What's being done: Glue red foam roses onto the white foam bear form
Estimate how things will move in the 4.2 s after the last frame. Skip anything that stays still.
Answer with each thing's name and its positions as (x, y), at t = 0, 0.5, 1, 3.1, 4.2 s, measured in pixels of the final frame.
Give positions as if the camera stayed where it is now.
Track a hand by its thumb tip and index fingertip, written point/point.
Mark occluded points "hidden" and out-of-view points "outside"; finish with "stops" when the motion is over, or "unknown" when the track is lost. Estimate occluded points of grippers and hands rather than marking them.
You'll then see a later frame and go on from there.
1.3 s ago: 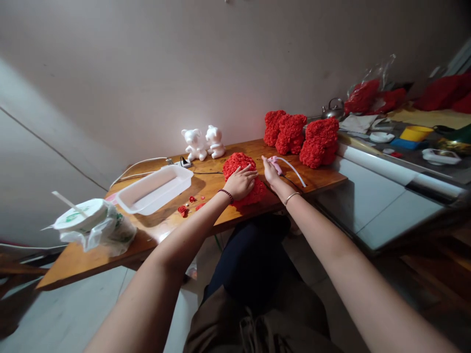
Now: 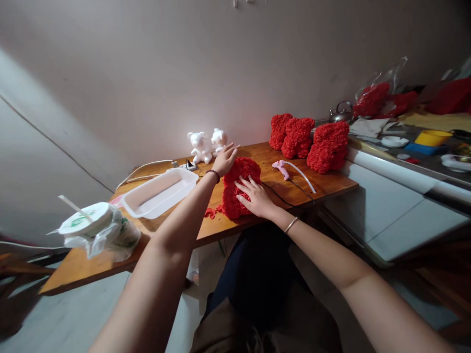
left hand: (237, 152)/(240, 150) (246, 158)/(246, 155) (249, 156)/(251, 152) unknown
right hand: (236, 198)/(233, 185) (250, 154)/(247, 154) (252, 159)/(249, 161) (255, 168)/(248, 167) (247, 163)/(244, 159)

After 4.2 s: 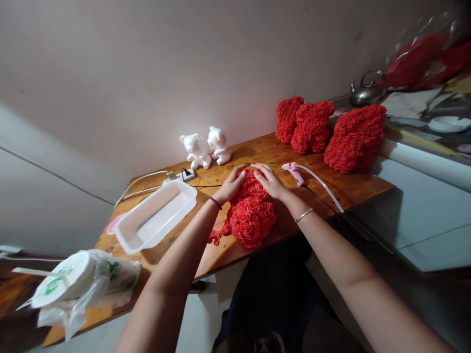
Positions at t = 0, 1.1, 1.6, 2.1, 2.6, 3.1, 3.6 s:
red rose-covered bear: (251, 209) (249, 206) (246, 197) (256, 215) (285, 214) (285, 217) (253, 226)
left hand: (246, 175)/(249, 167) (243, 185)/(242, 170) (237, 187)/(226, 163) (221, 203)/(233, 192) (248, 200)/(253, 206) (260, 186)/(258, 179) (244, 210)/(247, 212)
right hand: (253, 174)/(249, 168) (257, 184)/(262, 166) (269, 177)/(267, 160) (226, 189)/(224, 180) (298, 173)/(303, 165) (316, 223)/(326, 211) (245, 162)/(240, 165)

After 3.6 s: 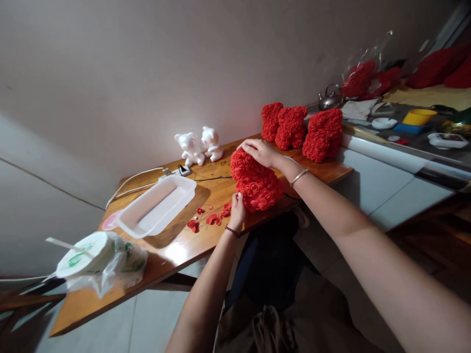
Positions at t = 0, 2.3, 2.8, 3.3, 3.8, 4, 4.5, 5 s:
red rose-covered bear: (255, 181) hidden (255, 124) (256, 126) (254, 128) (256, 128) (255, 130) (246, 130)
right hand: (243, 147)/(238, 151) (264, 197)/(265, 195) stops

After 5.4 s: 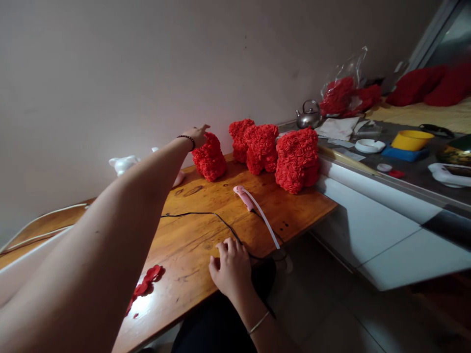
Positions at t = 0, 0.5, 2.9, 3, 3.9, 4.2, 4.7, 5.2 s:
left hand: (207, 141)/(209, 128) (204, 153)/(206, 134) unknown
right hand: (214, 258)/(217, 252) (215, 258)/(218, 251) (225, 264)/(228, 254) (222, 267)/(224, 259) (266, 329)/(264, 308) (283, 342)/(286, 313) outside outside

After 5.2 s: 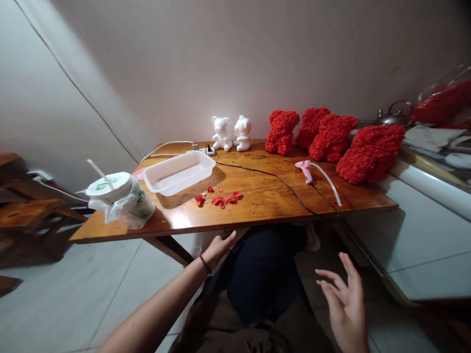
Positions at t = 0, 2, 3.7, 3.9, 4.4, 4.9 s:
white foam bear form: (242, 133) (242, 133) (247, 119) (263, 141) (260, 145) (259, 152)
right hand: (326, 278)/(343, 256) (292, 251)/(292, 234) unknown

